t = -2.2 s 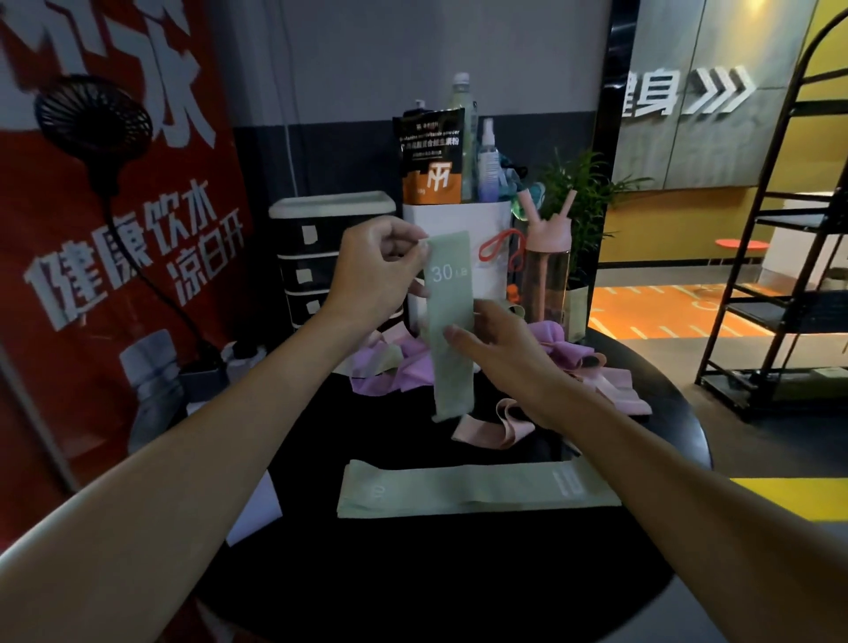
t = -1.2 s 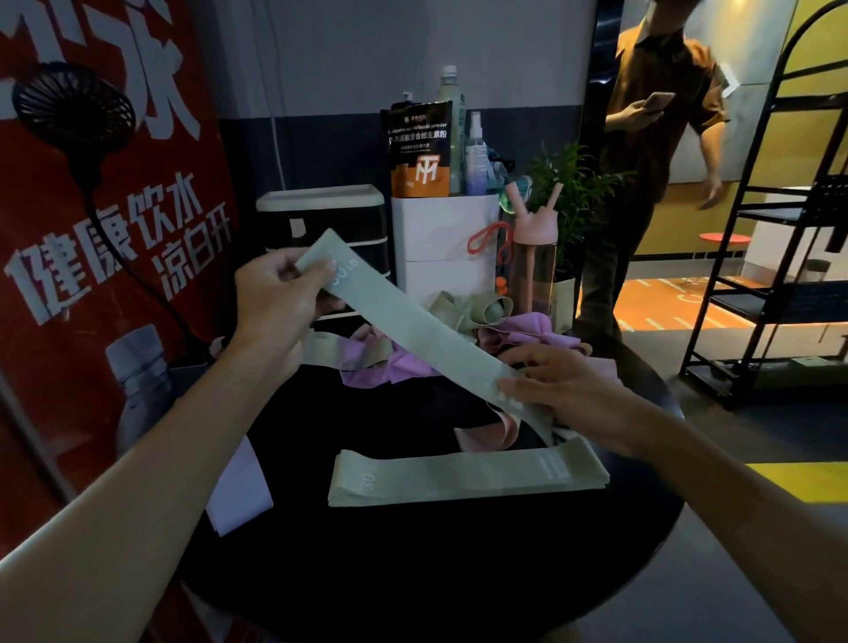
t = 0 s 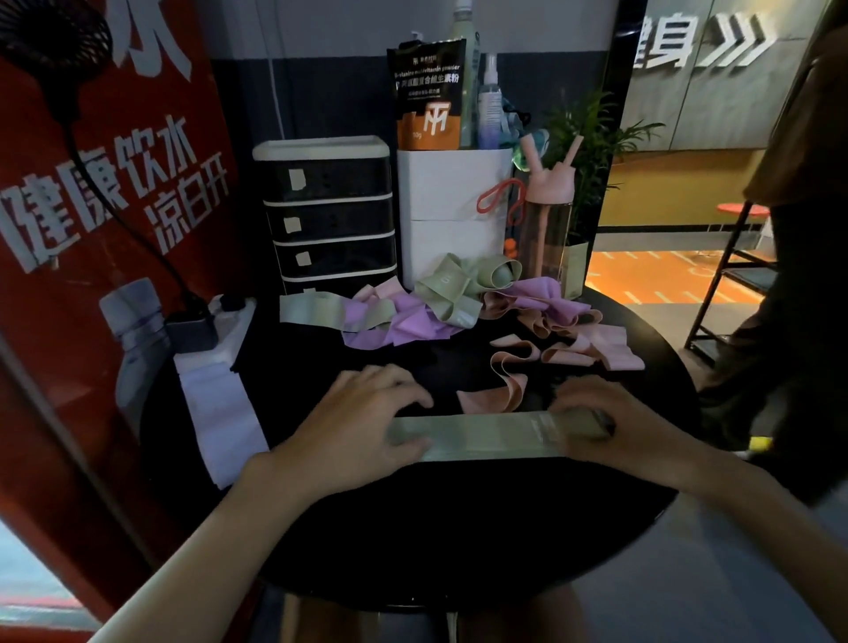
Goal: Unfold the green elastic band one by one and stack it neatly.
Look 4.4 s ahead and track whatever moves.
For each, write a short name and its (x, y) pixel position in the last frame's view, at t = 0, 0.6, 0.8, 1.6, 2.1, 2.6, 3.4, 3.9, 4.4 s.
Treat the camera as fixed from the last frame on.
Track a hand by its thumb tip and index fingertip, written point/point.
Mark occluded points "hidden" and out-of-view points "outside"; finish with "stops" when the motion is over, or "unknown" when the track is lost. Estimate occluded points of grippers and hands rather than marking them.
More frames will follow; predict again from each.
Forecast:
green elastic band: (448, 288) (448, 288) (448, 288) (477, 270) (479, 274) (463, 277) (426, 277) (412, 252) (431, 329)
left hand: (436, 441)/(434, 406) (455, 460)/(459, 430) (461, 458)/(459, 431) (473, 293)/(457, 290) (459, 272)/(456, 278) (431, 223)/(435, 237) (407, 185)/(419, 146) (337, 144)/(346, 141) (300, 268)/(293, 259)
right hand: (558, 452)/(548, 419) (561, 452)/(550, 420) (562, 452)/(553, 423) (495, 359)/(497, 336) (500, 351)/(501, 333) (490, 290)/(487, 287) (418, 225)/(417, 248) (430, 297)/(426, 283) (556, 352)/(542, 332)

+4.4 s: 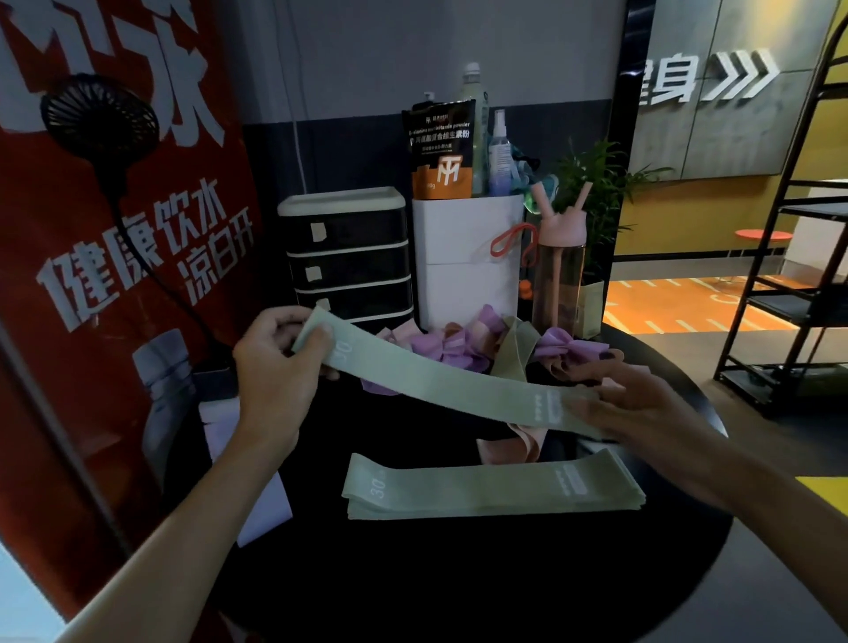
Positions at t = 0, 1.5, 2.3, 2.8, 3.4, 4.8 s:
green elastic band: (450, 386) (479, 488) (505, 487) (506, 486) (491, 483) (491, 483)
green elastic band: (513, 350) (513, 350) (513, 350) (513, 350) (508, 357) (490, 416)
left hand: (322, 324)/(315, 315) (386, 470)/(391, 467) (496, 499)/(500, 472) (497, 448)/(491, 435) (503, 453)/(486, 429) (486, 435)/(474, 411)
right hand: (578, 405)/(562, 382) (575, 497)/(566, 472) (578, 508)/(574, 472) (577, 474)/(576, 453) (509, 371)/(509, 349) (478, 398)/(468, 388)

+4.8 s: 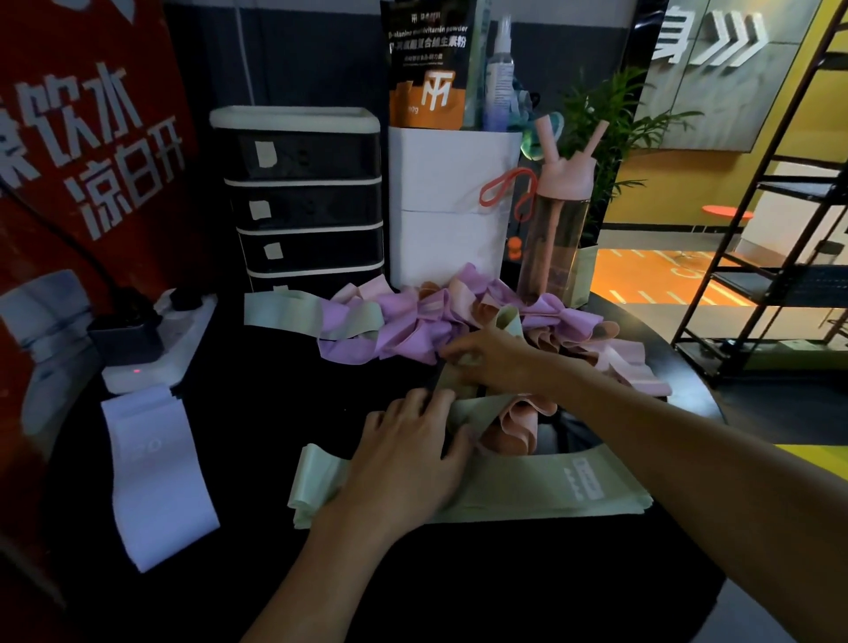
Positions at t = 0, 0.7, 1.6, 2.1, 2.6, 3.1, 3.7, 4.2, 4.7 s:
green elastic band: (474, 398) (486, 338) (480, 354) (468, 323) (499, 365) (503, 420) (513, 365) (484, 372) (476, 474)
left hand: (468, 421)/(454, 390) (431, 306)/(441, 299) (466, 227)/(480, 226) (460, 192)/(467, 180) (451, 363)/(458, 362) (436, 426)/(417, 424) (363, 304)/(368, 306) (310, 344)/(303, 332) (317, 445)/(332, 442)
right hand: (457, 372)/(445, 360) (504, 288)/(493, 273) (486, 251)/(487, 223) (476, 213)/(481, 205) (541, 244)/(541, 231) (576, 299)/(573, 279) (647, 310)/(652, 285) (651, 363)/(644, 362) (619, 454)/(615, 449)

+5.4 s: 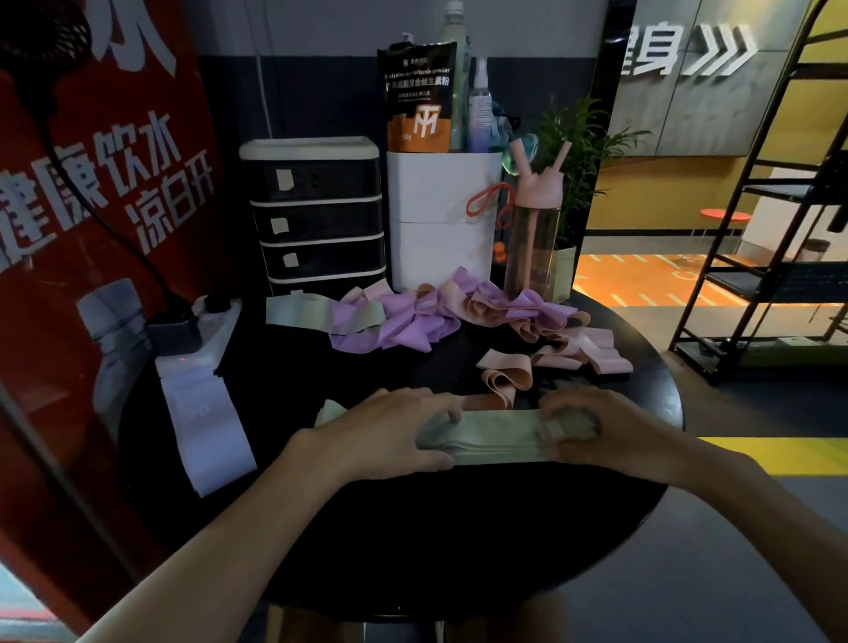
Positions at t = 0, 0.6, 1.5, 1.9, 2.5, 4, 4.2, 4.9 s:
green elastic band: (470, 434) (470, 436) (449, 434) stops
green elastic band: (315, 313) (315, 313) (314, 295) (317, 289) (343, 269) (390, 266) (382, 245) (396, 238)
purple elastic band: (367, 329) (367, 329) (367, 329) (367, 329) (363, 295) (385, 372) stops
left hand: (457, 460)/(461, 421) (451, 462)/(457, 434) (340, 322)/(334, 323) (379, 320)/(391, 307) (354, 269)/(355, 264) (384, 184)/(397, 187) (368, 177)/(382, 181) (347, 151)/(351, 151)
right hand: (548, 455)/(536, 422) (550, 456)/(546, 433) (389, 384)/(396, 337) (389, 382)/(395, 337) (396, 364)/(403, 323) (428, 231)/(391, 196) (414, 217)/(417, 189) (420, 300)/(416, 285)

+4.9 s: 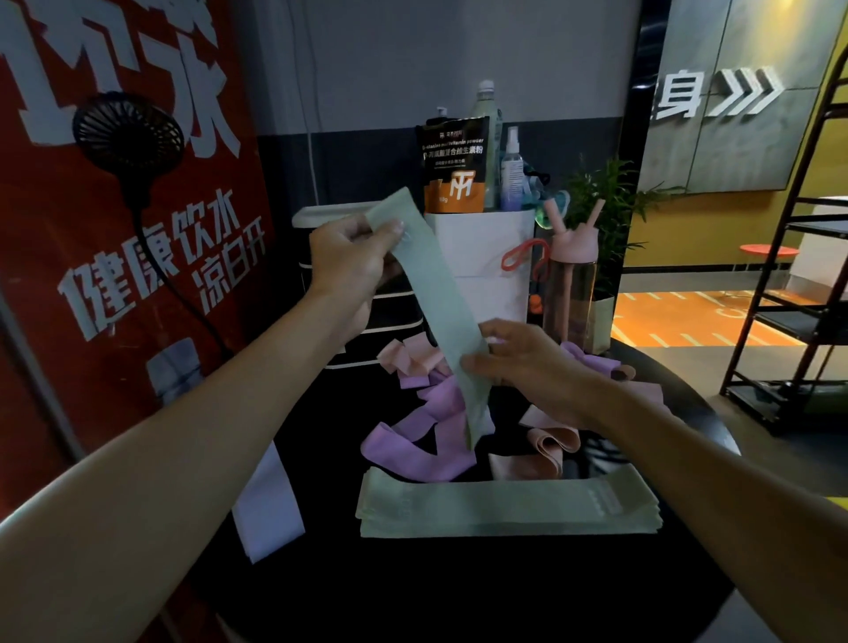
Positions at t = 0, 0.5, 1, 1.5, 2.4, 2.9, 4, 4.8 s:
green elastic band: (448, 316) (474, 418) (498, 495) (500, 506) (502, 507) hidden hidden hidden
stack of green elastic bands: (506, 510) (506, 510) (506, 510) (506, 510) (502, 512) (506, 517) (517, 524) (524, 529)
left hand: (396, 227)/(400, 228) (359, 370)/(359, 361) (383, 469)/(398, 458) (405, 485)/(403, 480) (409, 498)/(395, 499) (409, 510)/(398, 505) (413, 542)/(407, 527) (429, 456)/(429, 388)
right hand: (465, 364)/(460, 348) (583, 433)/(578, 425) (603, 466)/(602, 470) (600, 466)/(597, 472) (604, 498)/(591, 490) (611, 512)/(604, 498) (638, 521)/(617, 485) (649, 568)/(629, 532)

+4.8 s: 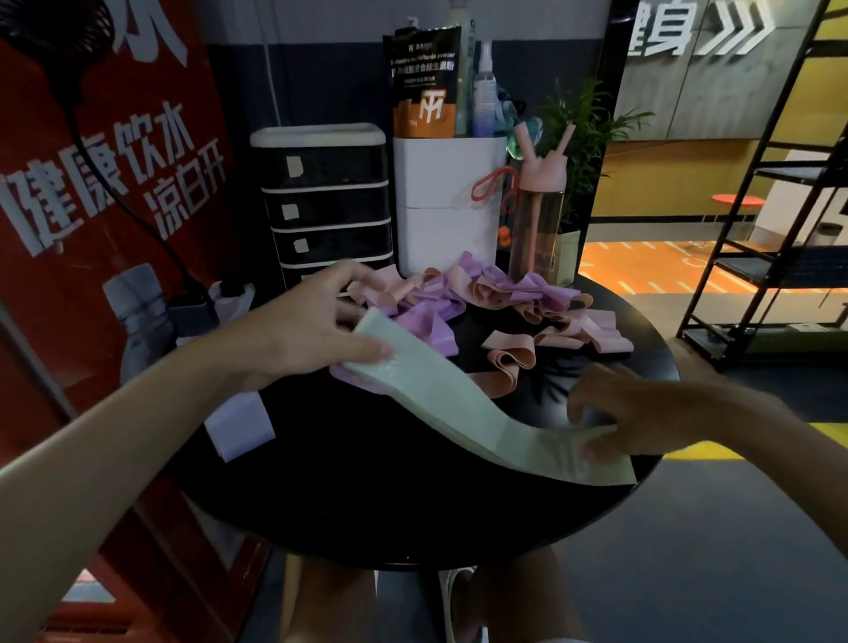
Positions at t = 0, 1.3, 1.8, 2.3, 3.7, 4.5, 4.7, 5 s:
stack of green elastic bands: (474, 422) (405, 258) (442, 444) (423, 438) (409, 448) (436, 433) stops
left hand: (388, 356)/(388, 296) (395, 377)/(386, 363) (386, 414)/(377, 394) (349, 381)/(377, 382) (365, 403)/(367, 383) (416, 476)/(400, 376) stops
right hand: (582, 453)/(570, 427) (429, 202)/(406, 212) (457, 375)/(430, 371) (392, 386)/(390, 392) (395, 457)/(409, 433) (461, 477)/(447, 375) (461, 481)/(448, 374) (460, 487)/(445, 374)

